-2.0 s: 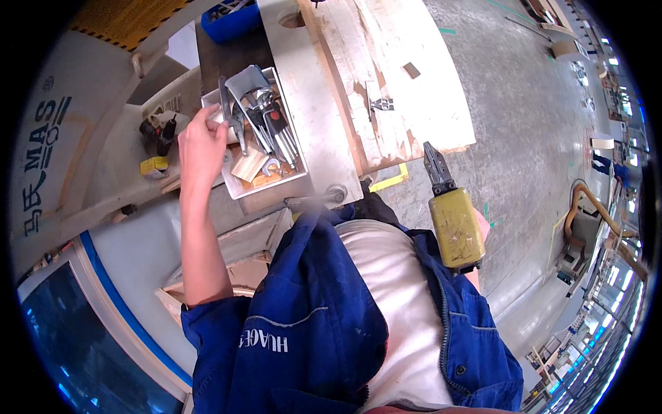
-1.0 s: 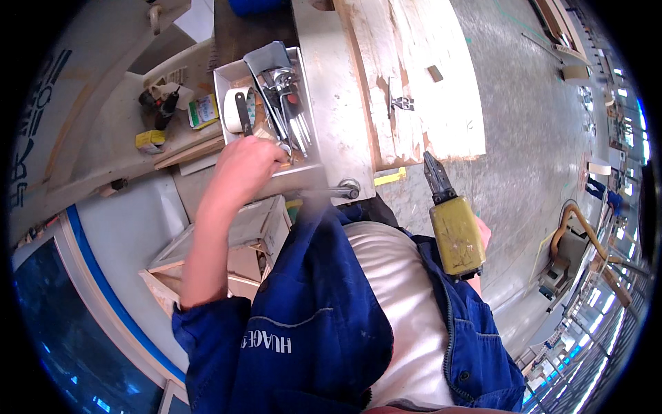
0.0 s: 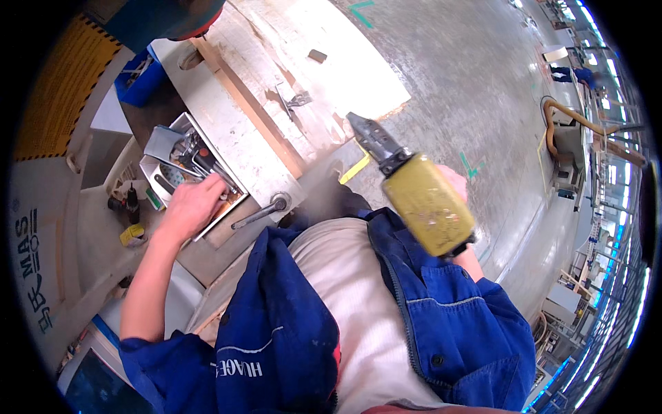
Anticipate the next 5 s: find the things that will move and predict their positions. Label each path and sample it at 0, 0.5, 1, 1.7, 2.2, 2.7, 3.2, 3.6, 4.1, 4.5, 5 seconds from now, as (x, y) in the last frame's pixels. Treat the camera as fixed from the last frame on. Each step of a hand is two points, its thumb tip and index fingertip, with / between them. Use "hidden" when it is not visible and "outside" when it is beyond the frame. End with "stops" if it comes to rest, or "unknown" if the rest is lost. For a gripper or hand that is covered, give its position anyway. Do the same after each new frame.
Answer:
yellow pneumatic nail gun: (416, 193) (423, 173) (370, 182) (369, 186) (385, 185) (368, 191) (376, 184) (391, 182) (431, 180) (467, 125) (439, 77)
thin pointed metal tool: hidden (208, 162) (263, 152) (265, 144) (260, 154) (258, 153) (257, 153) (255, 152) (245, 144) (226, 119) (206, 140)
left hand: (219, 201)/(219, 192) (189, 168)/(188, 149) (258, 152)/(255, 142) (282, 139)/(281, 134) (277, 154)/(271, 152) (276, 166)/(264, 165) (276, 172)/(270, 171) (261, 151)/(253, 147) (252, 138)/(251, 137) (241, 117)/(237, 107) (248, 116)/(231, 99)
right hand: (411, 184)/(412, 170) (405, 174)/(404, 161) (371, 178)/(368, 156) (371, 181)/(367, 161) (388, 186)/(382, 168) (379, 192)/(363, 164) (385, 185)/(373, 160) (393, 177)/(388, 156) (425, 178)/(426, 161) (452, 127)/(450, 106) (427, 97)/(425, 88)

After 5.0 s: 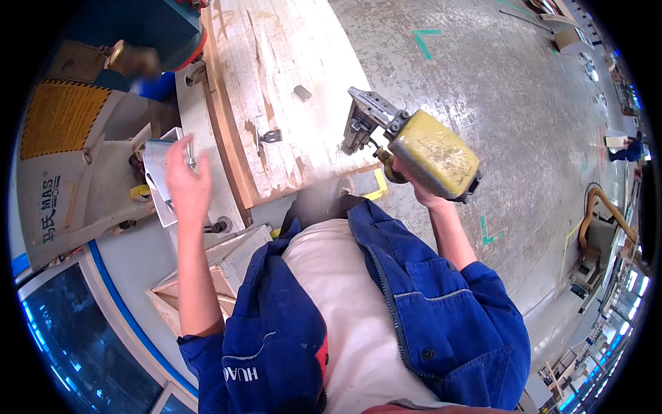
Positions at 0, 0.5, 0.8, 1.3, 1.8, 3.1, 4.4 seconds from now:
yellow pneumatic nail gun: (418, 145) (387, 156) (384, 163) (366, 169) (360, 178) (368, 175) (366, 175)
black metal nose plate: (270, 137) (270, 137) (273, 138) (281, 117) (287, 111) (308, 132) (314, 130)
left hand: (203, 153)/(192, 137) (262, 149)/(258, 128) (271, 145)/(273, 132) (274, 130)/(279, 106) (282, 125)/(294, 99) (311, 148)/(328, 98) (295, 131)/(292, 122)
right hand: (392, 167)/(395, 155) (385, 168)/(370, 151) (375, 166)/(370, 156) (359, 173)/(359, 163) (360, 179)/(357, 167) (359, 175)/(362, 167) (361, 176)/(363, 167)

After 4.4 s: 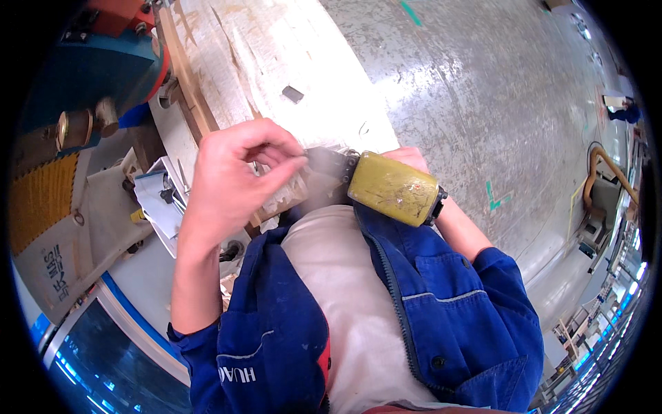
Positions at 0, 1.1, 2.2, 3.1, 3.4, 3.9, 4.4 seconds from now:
left hand: (296, 162)/(291, 154) (311, 168)/(313, 159) (312, 163)/(317, 157) (308, 158)/(318, 148) (311, 157)/(313, 148) (312, 158)/(319, 147) (313, 155)/(310, 149)
right hand: (371, 185)/(373, 176) (369, 192)/(364, 175) (369, 188)/(362, 171) stops

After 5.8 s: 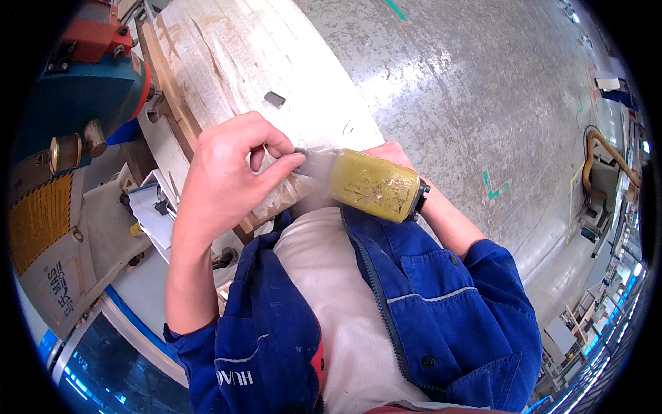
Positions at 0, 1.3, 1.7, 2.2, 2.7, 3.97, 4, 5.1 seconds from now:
left hand: (284, 159)/(283, 150) (200, 134)/(199, 120) (240, 174)/(234, 170) (238, 173)/(237, 170) (279, 175)/(283, 162) (282, 179)/(279, 170) stops

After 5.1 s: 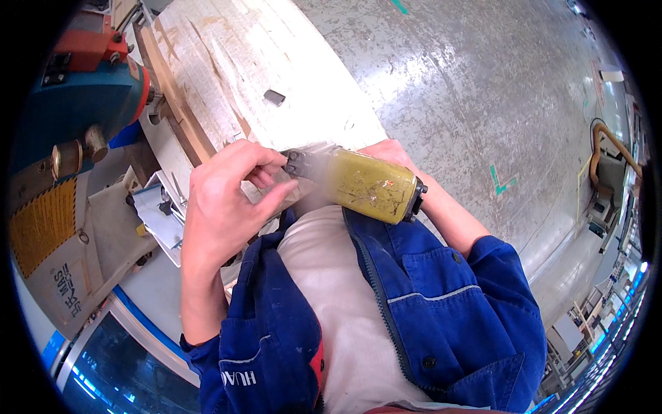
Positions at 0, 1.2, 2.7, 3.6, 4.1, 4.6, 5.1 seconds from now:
yellow pneumatic nail gun: (358, 182) (358, 180) (360, 178) (373, 168) stops
black metal nose plate: (296, 161) (297, 158) (295, 160) (309, 149) (305, 150) (312, 152) hidden
L-shaped hex key: hidden hidden hidden (238, 140) (237, 129) (274, 137) (263, 138)
left hand: (284, 179)/(278, 167) (285, 174)/(285, 167) (291, 176)/(304, 142) (242, 146)/(229, 140) (244, 146)/(243, 138) (269, 146)/(272, 138) (283, 140)/(284, 139)
right hand: (355, 187)/(344, 166) (355, 185)/(347, 167) (355, 183)/(345, 166) (366, 173)/(365, 163) (363, 175)/(361, 165) (360, 178)/(356, 165) (357, 178)/(356, 167)

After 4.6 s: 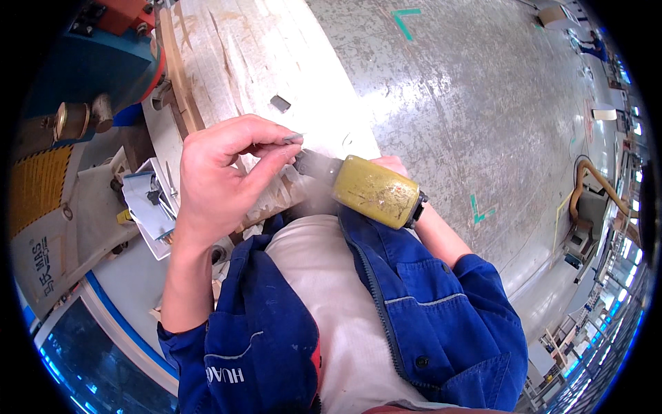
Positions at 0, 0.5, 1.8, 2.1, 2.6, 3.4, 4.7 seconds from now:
yellow pneumatic nail gun: (362, 186) (363, 185) (359, 185) (358, 183) (358, 184) (357, 185) (349, 184)
L-shaped hex key: (291, 140) (280, 138) (284, 144) (293, 143) (249, 149) (284, 165) (260, 159)
left hand: (284, 147)/(288, 141) (297, 144)/(300, 144) (297, 147)/(305, 142) (295, 148)/(312, 143) (284, 140)/(298, 124) (268, 154)/(279, 144) (276, 158)/(280, 156)

